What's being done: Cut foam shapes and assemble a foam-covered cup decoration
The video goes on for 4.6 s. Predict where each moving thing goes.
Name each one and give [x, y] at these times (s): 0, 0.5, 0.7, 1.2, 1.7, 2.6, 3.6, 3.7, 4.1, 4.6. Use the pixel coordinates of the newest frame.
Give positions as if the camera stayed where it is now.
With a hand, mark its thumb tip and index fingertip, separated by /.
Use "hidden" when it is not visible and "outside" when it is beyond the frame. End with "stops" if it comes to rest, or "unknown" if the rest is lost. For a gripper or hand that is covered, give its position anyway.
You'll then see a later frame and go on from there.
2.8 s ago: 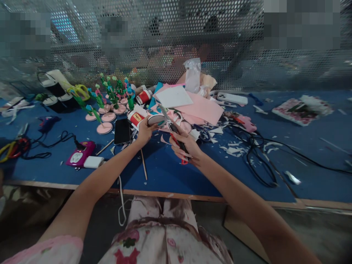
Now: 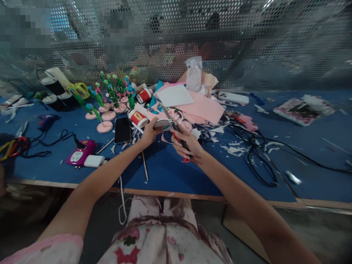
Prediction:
round white disc with dark rim: [162, 125] [161, 123] [163, 125] [160, 121] [159, 120] [164, 125] [157, 119] stops
left hand: [166, 128]/[160, 125] [162, 125]/[157, 122] [165, 128]/[160, 126] [162, 125]/[156, 119] [160, 123]/[156, 119] [165, 130]/[162, 127] [156, 122]/[158, 117] [157, 122]/[157, 117] [158, 122]/[155, 119] [161, 124]/[157, 121]

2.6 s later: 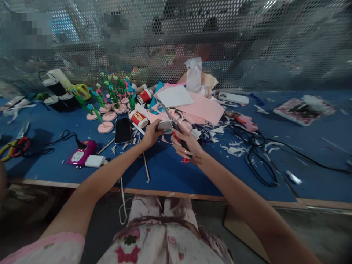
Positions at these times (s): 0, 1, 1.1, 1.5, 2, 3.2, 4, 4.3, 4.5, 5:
round white disc with dark rim: [164, 125] [158, 119] [158, 119] [157, 119] [159, 120] [156, 119] [158, 121] [160, 123] [159, 120] [156, 119]
left hand: [166, 130]/[163, 127] [157, 122]/[158, 118] [157, 122]/[157, 118] [158, 122]/[155, 119] [161, 124]/[157, 122] [158, 125]/[155, 115] [157, 125]/[157, 125] [158, 128]/[159, 126] [160, 125]/[158, 120] [156, 124]/[153, 123]
right hand: [173, 131]/[171, 118] [173, 132]/[170, 119] [173, 132]/[170, 118] [173, 133]/[170, 119] [173, 133]/[170, 119] [171, 133]/[169, 120] [170, 136]/[166, 122] [170, 135]/[166, 123] [172, 133]/[168, 121] [171, 134]/[168, 127]

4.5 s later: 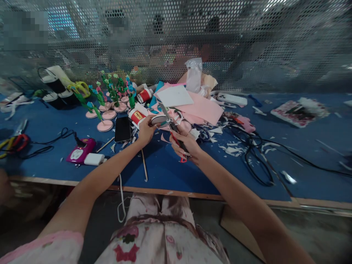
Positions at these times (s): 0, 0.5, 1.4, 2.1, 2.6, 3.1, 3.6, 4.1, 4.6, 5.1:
round white disc with dark rim: [158, 120] [156, 118] [157, 120] [163, 126] [159, 120] [157, 118] [158, 121] [162, 125] [162, 125] [159, 119]
left hand: [159, 125]/[158, 119] [155, 123]/[153, 122] [154, 124]/[155, 122] [163, 129]/[162, 129] [160, 122]/[156, 114] [157, 123]/[156, 121] [158, 124]/[158, 123] [160, 128]/[162, 127] [161, 127]/[161, 129] [160, 122]/[156, 109]
right hand: [171, 133]/[167, 120] [170, 133]/[168, 127] [170, 132]/[168, 124] [171, 131]/[167, 121] [171, 129]/[168, 125] [170, 132]/[167, 121] [170, 133]/[167, 121] [170, 133]/[167, 121] [168, 133]/[165, 123] [173, 128]/[175, 117]

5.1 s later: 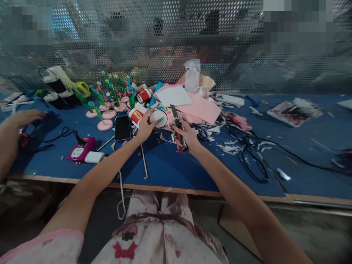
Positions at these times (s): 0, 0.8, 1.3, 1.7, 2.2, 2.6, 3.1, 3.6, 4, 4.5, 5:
round white disc with dark rim: [158, 119] [160, 121] [165, 129] [168, 130] [168, 129] [175, 128] [212, 124] [209, 118] [185, 116] [165, 126] [170, 131]
large red-handled scissors: [178, 125] [186, 121] [186, 124] stops
pink hot glue gun: [239, 121] [239, 121] [239, 121] [239, 121] [239, 121] [239, 121] [235, 117] [255, 113] [241, 105] [203, 115] [189, 119]
left hand: [159, 121]/[156, 109] [162, 122]/[156, 114] [166, 126]/[160, 124] [168, 125]/[159, 127] [165, 124]/[161, 117] [175, 122]/[177, 116] [212, 118]/[215, 115] [208, 112]/[210, 108] [187, 114]/[185, 110] [167, 137]/[161, 118] [173, 141]/[161, 115]
right hand: [172, 127]/[174, 117] [175, 128]/[185, 112] [179, 124]/[187, 116] [175, 125]/[175, 128] [173, 125]/[175, 131] [190, 117]/[189, 118] [227, 119]/[249, 120] [242, 116]/[255, 118] [224, 109]/[237, 111] [193, 122]/[203, 117] [187, 128]/[190, 121]

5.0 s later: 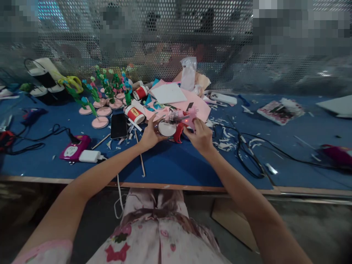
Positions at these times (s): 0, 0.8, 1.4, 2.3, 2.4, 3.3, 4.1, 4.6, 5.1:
round white disc with dark rim: [167, 128] [167, 129] [166, 127] [163, 124] [163, 124] [160, 121] stops
pink hot glue gun: [186, 117] [184, 117] [183, 119] [181, 122] [181, 122] [182, 121] [183, 121] [186, 119] [183, 120]
left hand: [170, 139]/[158, 112] [169, 139]/[159, 113] [169, 138]/[158, 112] [167, 135]/[157, 113] [167, 135]/[156, 113] [164, 131]/[152, 113] stops

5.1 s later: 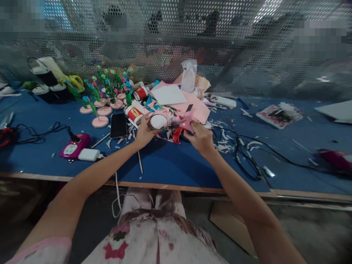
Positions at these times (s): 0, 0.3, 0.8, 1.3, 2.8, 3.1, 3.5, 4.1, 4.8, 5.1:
round white disc with dark rim: [158, 121] [158, 121] [158, 121] [158, 121] [164, 126] stops
pink hot glue gun: [182, 121] [182, 121] [184, 120] [187, 119] [191, 116] [185, 117] [183, 118] [184, 118] [187, 116] [189, 115]
left hand: [162, 131]/[150, 113] [163, 131]/[150, 113] [162, 130]/[150, 114] [163, 130]/[150, 114] [166, 137]/[156, 115] stops
right hand: [185, 129]/[185, 123] [186, 129]/[185, 122] [189, 128]/[186, 122] [192, 126]/[189, 121] [188, 123]/[194, 117] [183, 126]/[187, 119] [181, 127]/[184, 120] [185, 127]/[184, 119] [189, 124]/[188, 118] [191, 124]/[190, 118]

